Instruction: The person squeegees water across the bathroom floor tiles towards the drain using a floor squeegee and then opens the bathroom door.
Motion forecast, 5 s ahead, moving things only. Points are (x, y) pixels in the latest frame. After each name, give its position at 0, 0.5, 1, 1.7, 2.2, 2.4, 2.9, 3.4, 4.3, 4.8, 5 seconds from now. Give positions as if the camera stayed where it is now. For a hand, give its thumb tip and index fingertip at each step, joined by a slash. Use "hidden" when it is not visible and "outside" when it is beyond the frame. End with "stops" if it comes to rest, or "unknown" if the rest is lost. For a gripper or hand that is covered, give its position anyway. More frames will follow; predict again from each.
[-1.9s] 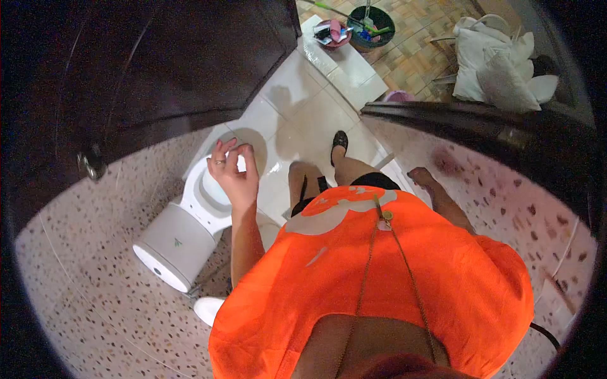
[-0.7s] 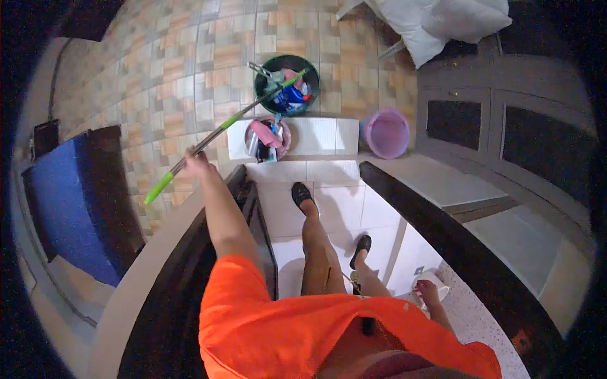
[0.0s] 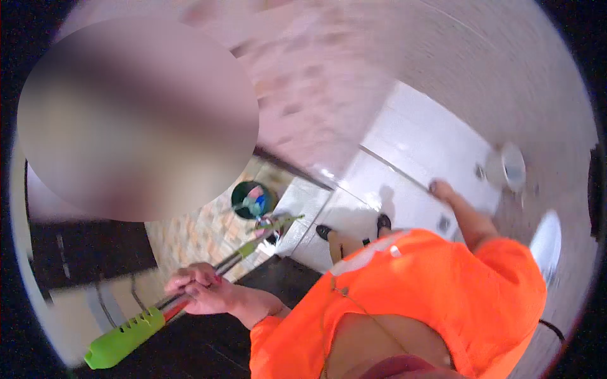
green floor squeegee with metal handle: (228, 263) (473, 145) (509, 111) (489, 122) (513, 159) (518, 162) (472, 125) (520, 132) (531, 138) (484, 124) (515, 143)
left hand: (190, 290)/(184, 278) (455, 161)/(456, 157) (480, 138)/(478, 133) (469, 140)/(469, 140) (494, 189)/(493, 190) (501, 194)/(500, 196) (449, 135)/(448, 134) (506, 163)/(502, 161) (516, 171)/(514, 170) (464, 127)/(460, 125) (492, 159)/(491, 157)
right hand: (427, 192)/(431, 191) (474, 176)/(481, 160) (525, 138)/(522, 142) (501, 153)/(501, 153) (527, 204)/(525, 207) (533, 206)/(531, 211) (487, 141)/(489, 140) (542, 158)/(541, 164) (545, 162)/(546, 170) (494, 136)/(495, 136) (524, 174)/(523, 173)

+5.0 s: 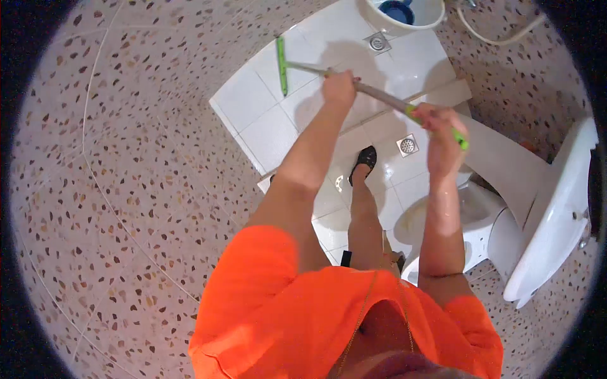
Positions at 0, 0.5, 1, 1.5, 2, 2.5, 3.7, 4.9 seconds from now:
green floor squeegee with metal handle: (334, 77) (424, 95) (442, 55) (410, 74) (422, 57) (413, 48) (454, 99) (435, 111)
white bucket with blue dipper: (402, 12) (402, 12) (402, 12) (398, 12) (291, 46) (253, 77) stops
left hand: (353, 82)/(349, 80) (429, 112)/(424, 109) (408, 44)/(399, 42) (386, 11)/(379, 15) (277, 79)/(277, 74) (266, 99)/(275, 104) (437, 112)/(431, 108) (412, 129)/(411, 122)
right hand: (431, 120)/(427, 119) (501, 187)/(498, 193) (517, 172)/(512, 189) (524, 168)/(519, 186) (532, 164)/(527, 176) (519, 166)/(511, 181) (496, 194)/(491, 206) (455, 228)/(445, 232)

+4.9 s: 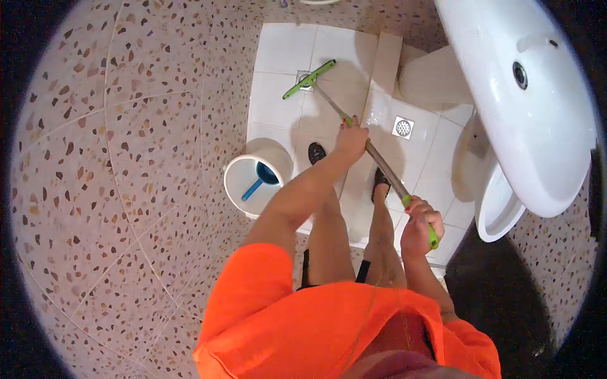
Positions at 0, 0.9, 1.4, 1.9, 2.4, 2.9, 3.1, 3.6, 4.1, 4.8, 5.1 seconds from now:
green floor squeegee with metal handle: (351, 123) (331, 124) (327, 101) (239, 100) (211, 128) (227, 77) (237, 111) (231, 86) (347, 140) (405, 187) (396, 178)
left hand: (366, 139)/(361, 133) (358, 143)/(348, 135) (350, 107)/(357, 98) (275, 120)/(270, 118) (240, 147)/(239, 145) (261, 85)/(258, 74) (257, 129)/(256, 122) (252, 91)/(251, 89) (359, 147)/(348, 146) (406, 203)/(404, 200) (395, 194)/(394, 191)
right hand: (422, 217)/(421, 223) (372, 228)/(376, 236) (304, 217)/(310, 214) (187, 202)/(183, 194) (173, 231)/(166, 221) (194, 170)/(189, 160) (212, 229)/(205, 220) (214, 148)/(219, 150) (388, 224)/(393, 226) (464, 266)/(458, 267) (457, 253)/(452, 258)

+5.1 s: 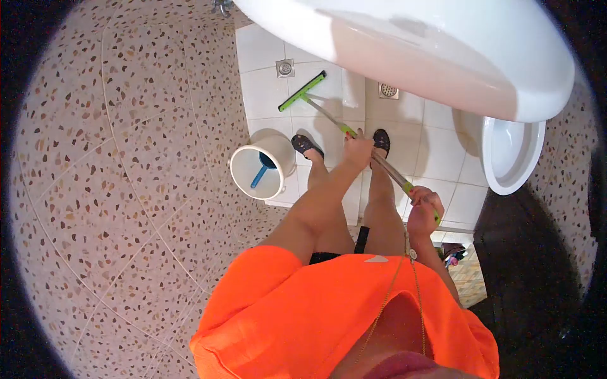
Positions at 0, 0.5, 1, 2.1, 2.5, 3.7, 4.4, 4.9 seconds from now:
green floor squeegee with metal handle: (349, 132) (329, 117) (368, 92) (287, 134) (292, 99) (365, 136) (329, 116) (275, 83)
left hand: (368, 151)/(366, 149) (356, 130)/(348, 129) (399, 100)/(391, 99) (289, 126)/(295, 126) (324, 91)/(321, 97) (391, 153)/(390, 149) (354, 133)/(350, 132) (308, 77)/(303, 76)
right hand: (425, 200)/(422, 206) (398, 172)/(397, 178) (447, 155)/(455, 173) (305, 163)/(306, 160) (340, 129)/(344, 133) (445, 224)/(444, 227) (398, 175)/(396, 181) (271, 168)/(273, 164)

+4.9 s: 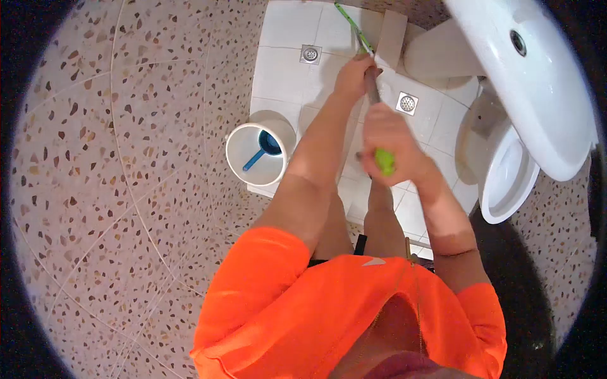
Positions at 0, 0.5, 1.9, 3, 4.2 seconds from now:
green floor squeegee with metal handle: (366, 66) (295, 105) (404, 123) (351, 107) (417, 156)
left hand: (378, 72)/(373, 70) (315, 125)/(313, 120) (401, 138)/(407, 130) (363, 128)/(356, 119) (420, 177)/(422, 170)
right hand: (364, 159)/(376, 156) (288, 236)/(282, 224) (464, 195)/(464, 201) (362, 228)/(367, 231) (482, 239)/(476, 240)

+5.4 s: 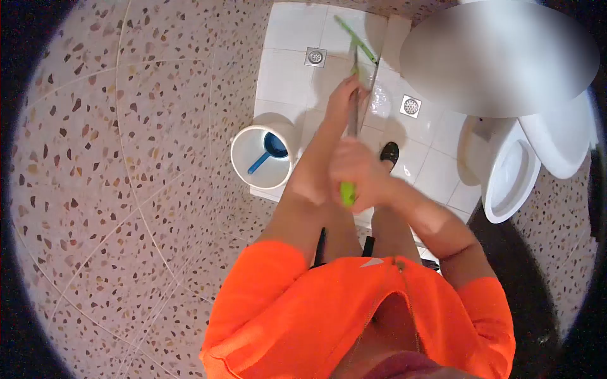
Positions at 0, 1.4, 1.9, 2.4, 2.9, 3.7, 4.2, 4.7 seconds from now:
green floor squeegee with metal handle: (355, 81) (382, 115) (377, 84) (257, 101) (268, 79) (324, 88) (335, 132) (415, 160)
left hand: (360, 90)/(360, 86) (384, 117)/(385, 114) (385, 86)/(385, 84) (278, 108)/(277, 106) (296, 93)/(290, 85) (354, 109)/(348, 106) (343, 123)/(336, 114) (428, 181)/(429, 173)
right hand: (339, 192)/(343, 188) (452, 161)/(453, 156) (332, 130)/(345, 129) (213, 208)/(206, 199) (269, 185)/(261, 173) (378, 159)/(380, 168) (381, 170)/(385, 172) (488, 250)/(483, 251)

